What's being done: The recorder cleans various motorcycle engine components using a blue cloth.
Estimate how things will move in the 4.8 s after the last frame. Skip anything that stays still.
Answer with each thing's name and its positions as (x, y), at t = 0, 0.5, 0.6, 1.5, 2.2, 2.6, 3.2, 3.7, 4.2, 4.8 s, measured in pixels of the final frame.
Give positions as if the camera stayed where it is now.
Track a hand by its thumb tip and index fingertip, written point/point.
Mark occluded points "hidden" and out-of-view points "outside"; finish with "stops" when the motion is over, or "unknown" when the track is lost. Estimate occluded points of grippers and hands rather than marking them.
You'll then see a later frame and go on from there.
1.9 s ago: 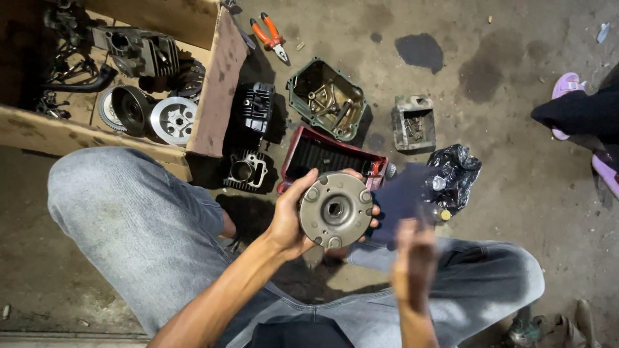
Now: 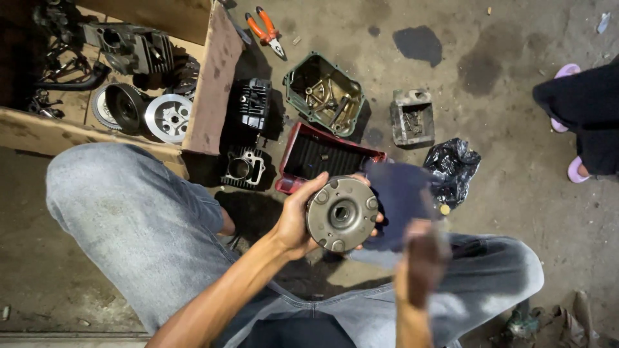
round metal clutch assembly: (341, 214) (324, 219) (328, 227) (346, 217) (329, 226) (327, 218) (343, 215) (339, 206) (346, 211) (346, 208)
dark blue cloth: (399, 201) (335, 182) (347, 190) (397, 189) (340, 190) (342, 186) (415, 214) (372, 219) (402, 209) (366, 221)
left hand: (323, 172)/(366, 184) (322, 186)/(349, 191) (324, 187)/(348, 191) (336, 177)/(372, 183) (330, 180)/(342, 188) (328, 174)/(339, 182) (321, 175)/(374, 185) (318, 173)/(359, 173) (324, 173)/(369, 178) (331, 180)/(371, 182)
right hand: (406, 228)/(425, 212) (343, 225)/(336, 187) (351, 226)/(342, 191) (430, 192)/(413, 175) (350, 202)/(342, 190) (346, 199)/(342, 176) (430, 219)/(429, 202) (374, 238)/(374, 215) (407, 231)/(409, 204) (362, 259)/(355, 225)

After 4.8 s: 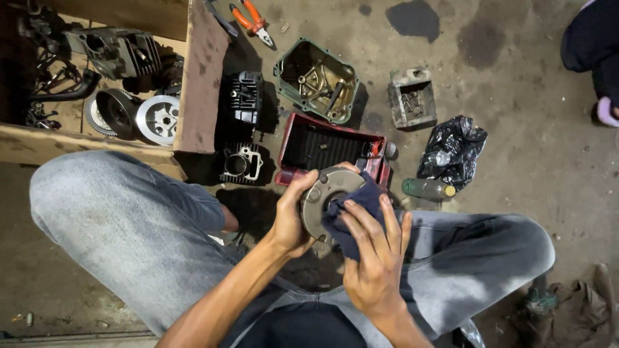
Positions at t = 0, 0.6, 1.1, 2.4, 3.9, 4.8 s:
round metal clutch assembly: (329, 201) (325, 198) (316, 183) (315, 192) (309, 176) (307, 192)
dark blue cloth: (354, 213) (339, 216) (330, 201) (337, 197) (318, 210) (327, 194)
left hand: (311, 173)/(354, 172) (305, 175)/(344, 170) (297, 166)/(332, 154) (291, 160)/(332, 158) (291, 163)/(323, 156) (297, 166)/(332, 159)
right hand: (353, 252)/(342, 218) (331, 246)/(326, 222) (321, 237)/(315, 203) (338, 220)/(333, 195) (312, 258)/(297, 219) (311, 227)/(314, 195)

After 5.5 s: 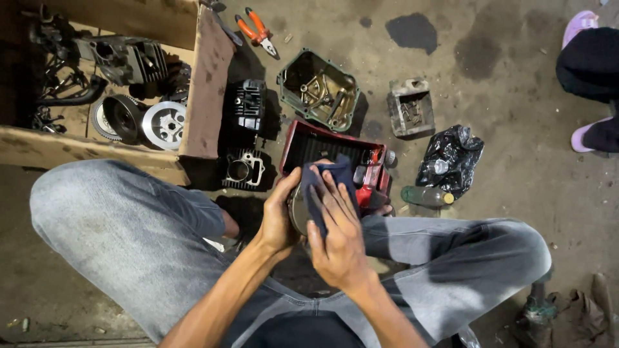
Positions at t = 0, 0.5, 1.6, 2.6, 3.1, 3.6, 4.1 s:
round metal clutch assembly: (302, 205) (314, 199) (321, 204) (322, 202) (306, 196) (311, 191) (311, 193)
dark blue cloth: (327, 189) (339, 183) (373, 205) (394, 218) (319, 203) (319, 218) (328, 225)
left hand: (295, 165)/(323, 159) (295, 166)/(326, 159) (295, 169)/(336, 166) (295, 166)/(342, 168) (287, 172)/(323, 169) (284, 169)/(324, 163) (281, 165)/(324, 159)
right hand: (306, 215)/(308, 187) (326, 213)/(326, 183) (385, 215)/(382, 195) (429, 232)/(412, 211) (321, 241)/(314, 195) (311, 260)/(303, 221) (335, 245)/(328, 212)

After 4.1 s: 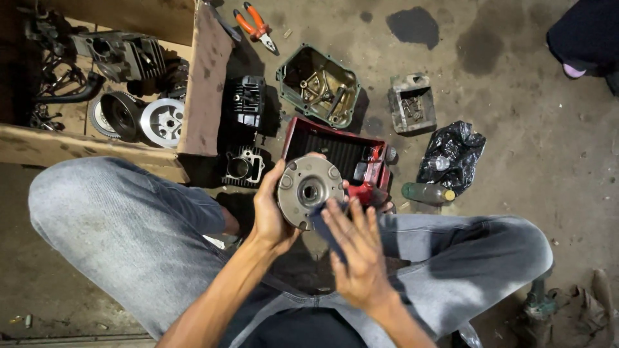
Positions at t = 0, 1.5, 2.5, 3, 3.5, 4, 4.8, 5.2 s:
round metal clutch assembly: (309, 192) (296, 179) (310, 188) (306, 184) (314, 192) (313, 195) (315, 197) (310, 200)
dark blue cloth: (327, 224) (307, 208) (368, 199) (322, 207) (330, 213) (386, 192) (334, 205) (334, 210)
left hand: (279, 164)/(322, 158) (263, 171)/(296, 149) (273, 164)/(317, 148) (276, 170)/(318, 151) (287, 174)/(326, 158) (279, 166)/(326, 156) (294, 176)/(330, 164) (294, 177)/(331, 172)
right hand: (334, 244)/(327, 211) (302, 247)/(306, 206) (369, 242)/(377, 221) (315, 257)/(310, 216) (322, 246)/(314, 214) (412, 209)/(399, 204) (328, 245)/(319, 216) (325, 252)/(322, 228)

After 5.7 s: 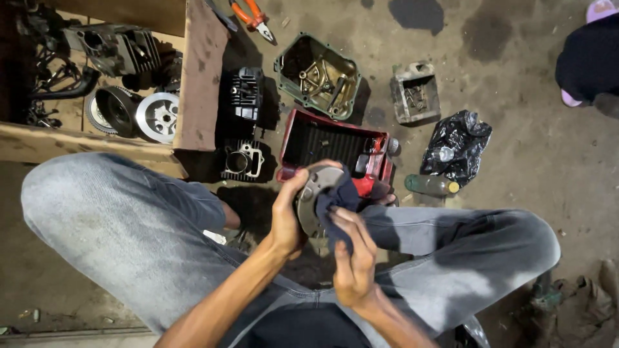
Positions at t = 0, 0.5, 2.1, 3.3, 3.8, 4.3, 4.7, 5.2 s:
round metal clutch assembly: (315, 195) (312, 191) (313, 191) (308, 185) (310, 183) (309, 192) (316, 198) (318, 194)
dark blue cloth: (337, 205) (410, 188) (379, 180) (327, 195) (344, 214) (338, 195) (334, 201) (329, 210)
left hand: (302, 177)/(336, 168) (283, 164)/(327, 149) (283, 163)/(328, 149) (287, 164)/(320, 152) (282, 162)/(323, 146) (290, 166)/(322, 154) (301, 160)/(327, 160) (299, 168)/(328, 152)
right hand: (337, 243)/(337, 222) (424, 229)/(428, 208) (396, 210)/(395, 193) (332, 221)/(334, 185) (371, 220)/(365, 201) (331, 223)/(333, 194) (329, 226)/(324, 196) (339, 220)/(324, 204)

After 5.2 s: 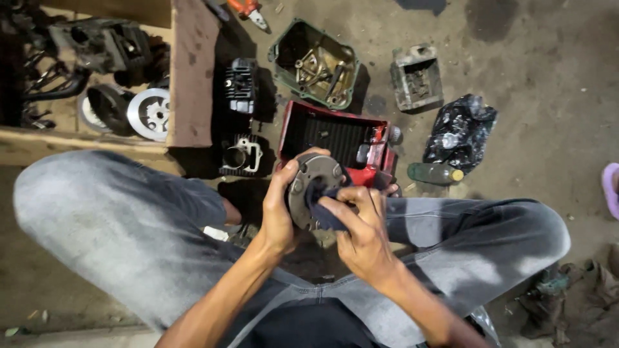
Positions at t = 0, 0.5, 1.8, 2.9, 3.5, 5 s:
round metal clutch assembly: (315, 189) (315, 186) (311, 185) (309, 183) (311, 189) (305, 174)
dark blue cloth: (327, 206) (328, 206) (359, 189) (333, 198) (322, 204) (303, 217)
left hand: (295, 163)/(325, 146) (294, 166)/(324, 158) (279, 156)/(322, 151) (285, 156)/(314, 168) (297, 163)/(314, 182) (279, 154)/(306, 158)
right hand: (337, 216)/(322, 200) (334, 226)/(319, 209) (370, 217)/(357, 192) (337, 244)/(325, 215) (336, 239)/(321, 206) (311, 233)/(302, 200)

